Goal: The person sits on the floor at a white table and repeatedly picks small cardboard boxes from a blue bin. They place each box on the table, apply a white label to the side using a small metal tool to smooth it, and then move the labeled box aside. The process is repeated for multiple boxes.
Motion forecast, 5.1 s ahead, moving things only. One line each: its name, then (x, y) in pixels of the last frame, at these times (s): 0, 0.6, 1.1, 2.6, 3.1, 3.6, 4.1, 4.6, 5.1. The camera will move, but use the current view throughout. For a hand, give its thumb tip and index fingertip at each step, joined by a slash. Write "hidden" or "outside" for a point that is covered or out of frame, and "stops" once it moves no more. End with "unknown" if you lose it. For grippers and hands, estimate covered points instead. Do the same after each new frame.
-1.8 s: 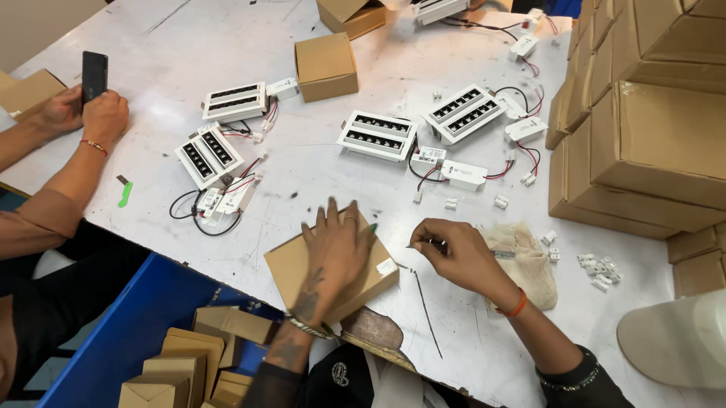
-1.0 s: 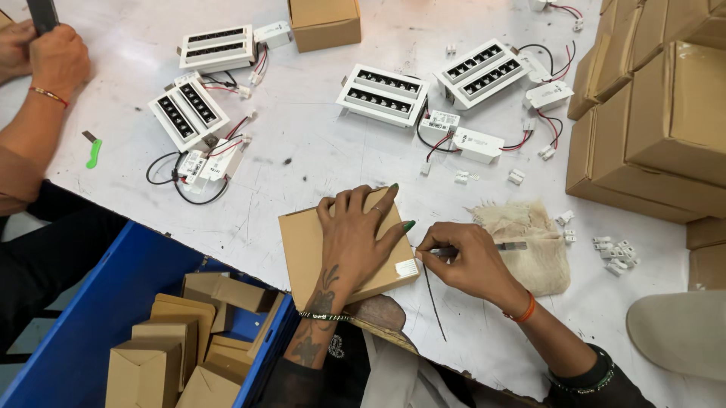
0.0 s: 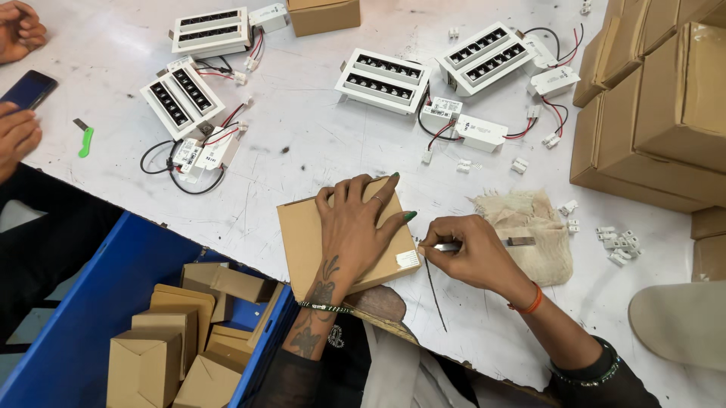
slim metal utility knife: (479, 244) (480, 249) (481, 249) (485, 254) (485, 258) (481, 250) (481, 252) (481, 252) (499, 255)
right hand: (427, 251)/(430, 252) (428, 257)/(431, 257) (426, 251)/(433, 251) (433, 261)/(435, 260) (430, 267)/(437, 268) (425, 250)/(430, 248) (426, 255)/(431, 253) (426, 259)/(430, 260) (444, 264)/(447, 263)

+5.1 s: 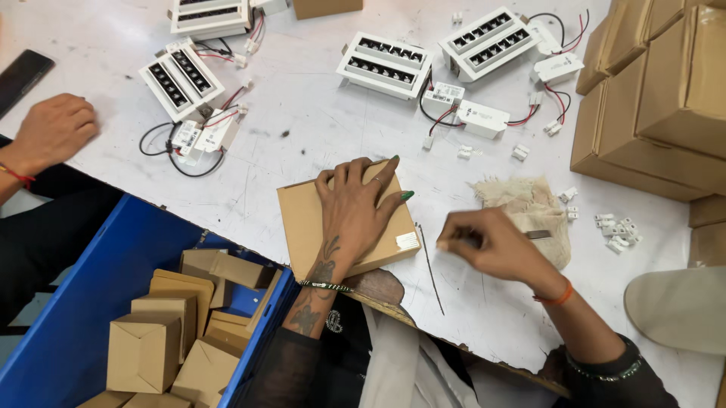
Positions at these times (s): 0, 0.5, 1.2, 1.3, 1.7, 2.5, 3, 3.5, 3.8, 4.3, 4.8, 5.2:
brown cardboard box with white label: (346, 222) (348, 220) (349, 219) (349, 219) (349, 218) (353, 220) (352, 216) (350, 215) (351, 214) (349, 213) (359, 212) (357, 212)
beige cloth rag: (524, 223) (524, 223) (524, 223) (524, 223) (524, 223) (508, 219) (522, 222) stops
left hand: (404, 195)/(393, 161) (403, 191)/(391, 158) (403, 189)/(393, 157) (403, 188)/(392, 156) (403, 186)/(392, 155) (403, 183)/(389, 153) (407, 189)/(396, 157) (399, 189)/(401, 157) (402, 190)/(403, 159) (403, 190)/(402, 160) (399, 196)/(420, 165) (397, 196)/(421, 167)
right hand: (442, 246)/(446, 245) (438, 221)/(428, 213) (424, 239)/(418, 234) (422, 243)/(417, 238) (420, 232)/(418, 228) (468, 199)/(462, 207) (444, 218)/(440, 205) (405, 234)/(394, 234) (415, 231)/(404, 229) (404, 238)/(397, 235) (411, 242)/(400, 240) (410, 241)/(406, 239)

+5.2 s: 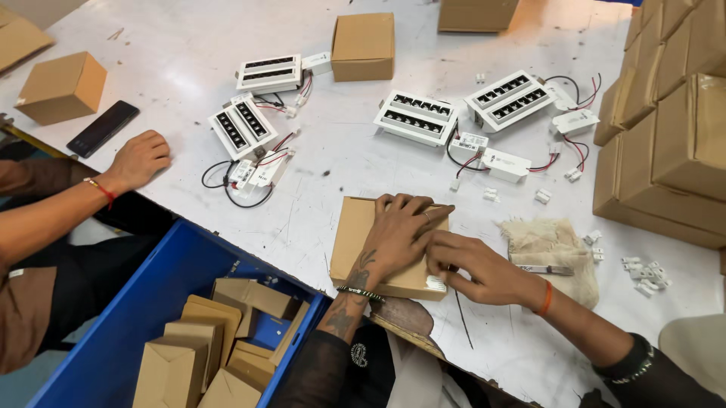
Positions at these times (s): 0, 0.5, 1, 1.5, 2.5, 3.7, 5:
brown cardboard box with white label: (390, 247) (392, 247) (391, 247) (386, 244) (411, 253) (415, 253) (419, 254)
slim metal utility knife: (529, 269) (529, 269) (529, 269) (529, 269) (467, 277) (478, 282) (479, 282)
left hand: (428, 233)/(451, 208) (438, 235)/(453, 210) (439, 234)/(450, 211) (434, 233)/(445, 209) (427, 231)/(417, 193) stops
right hand: (442, 276)/(438, 273) (445, 280)/(436, 271) (457, 277)/(448, 273) (503, 253)/(490, 231) (433, 276)/(426, 269) (436, 294)/(432, 290) (441, 300)/(437, 297)

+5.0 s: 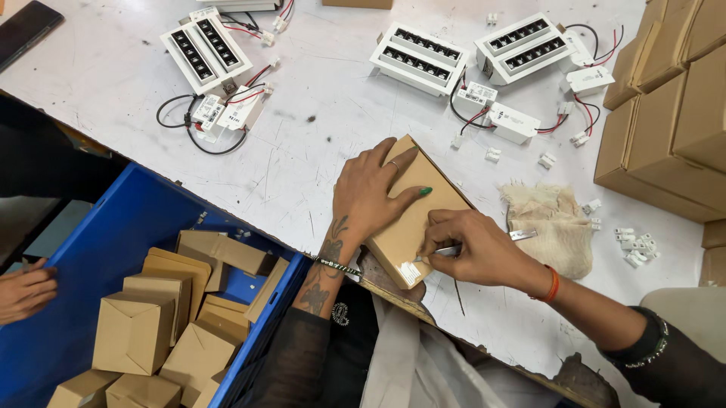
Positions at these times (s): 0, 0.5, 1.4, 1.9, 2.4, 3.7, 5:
brown cardboard box with white label: (410, 212) (406, 212) (408, 212) (407, 212) (406, 212) (407, 213) (364, 230)
slim metal utility knife: (479, 245) (478, 241) (477, 254) (477, 252) (482, 256) (482, 260) (517, 265)
left hand: (424, 191)/(411, 151) (424, 191)/(410, 151) (423, 190)/(409, 153) (423, 190)/(408, 152) (422, 190)/(407, 152) (409, 184)/(389, 148) (421, 213)/(401, 171)
right hand: (433, 261)/(428, 258) (427, 258)/(428, 255) (426, 260)/(432, 259) (427, 259)/(430, 258) (426, 263)/(431, 260) (427, 258)/(432, 256) (446, 255)/(446, 250)

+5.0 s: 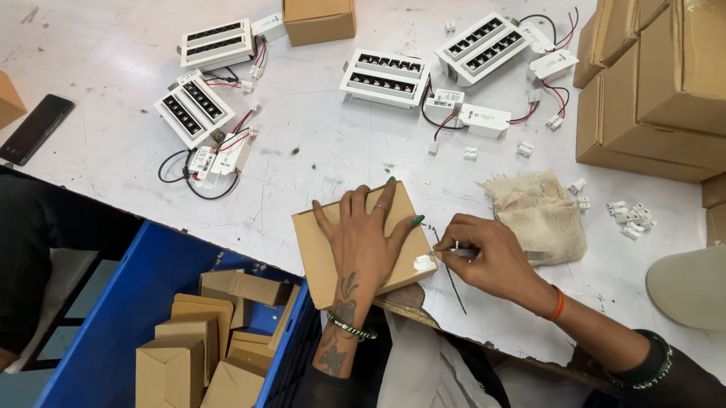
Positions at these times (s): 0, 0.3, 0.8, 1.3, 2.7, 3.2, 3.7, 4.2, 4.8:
brown cardboard box with white label: (363, 245) (363, 244) (364, 245) (364, 245) (356, 262) stops
slim metal utility knife: (492, 254) (494, 252) (495, 246) (493, 246) (479, 219) (482, 203) stops
left hand: (415, 220)/(389, 182) (414, 219)/(388, 182) (414, 218)/(389, 182) (415, 219)/(389, 182) (400, 206)/(368, 189) (401, 210)/(393, 208) stops
right hand: (446, 255)/(444, 251) (447, 254)/(447, 252) (444, 253)/(447, 253) (445, 256)/(450, 256) (432, 219)/(436, 218) (434, 211)/(435, 207) (433, 213)/(434, 209) (433, 216)/(436, 215) (437, 219)/(439, 216)

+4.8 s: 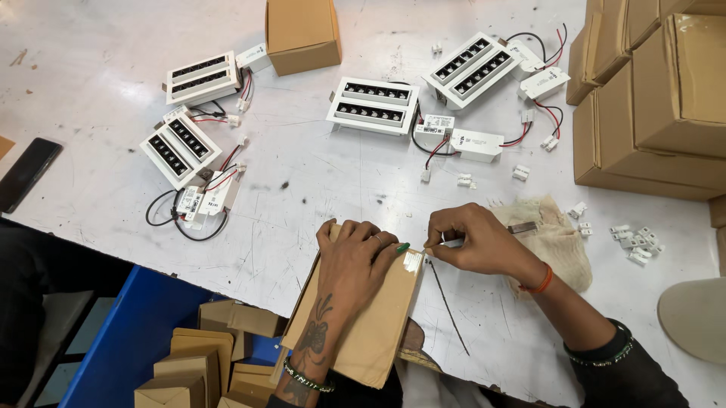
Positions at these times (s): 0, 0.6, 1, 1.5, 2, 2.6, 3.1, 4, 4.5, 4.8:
left hand: (396, 247)/(392, 244) (395, 246)/(392, 244) (394, 241)/(391, 240) (395, 239)/(391, 238) (395, 236)/(390, 236) stops
right hand: (435, 251)/(436, 248) (443, 254)/(445, 253) (435, 248)/(419, 239) (431, 253)/(419, 248) (428, 252)/(423, 249) (422, 243)/(418, 241) (437, 245)/(427, 238) (423, 240)/(424, 240) (423, 246)/(429, 240) (421, 248)/(427, 241)

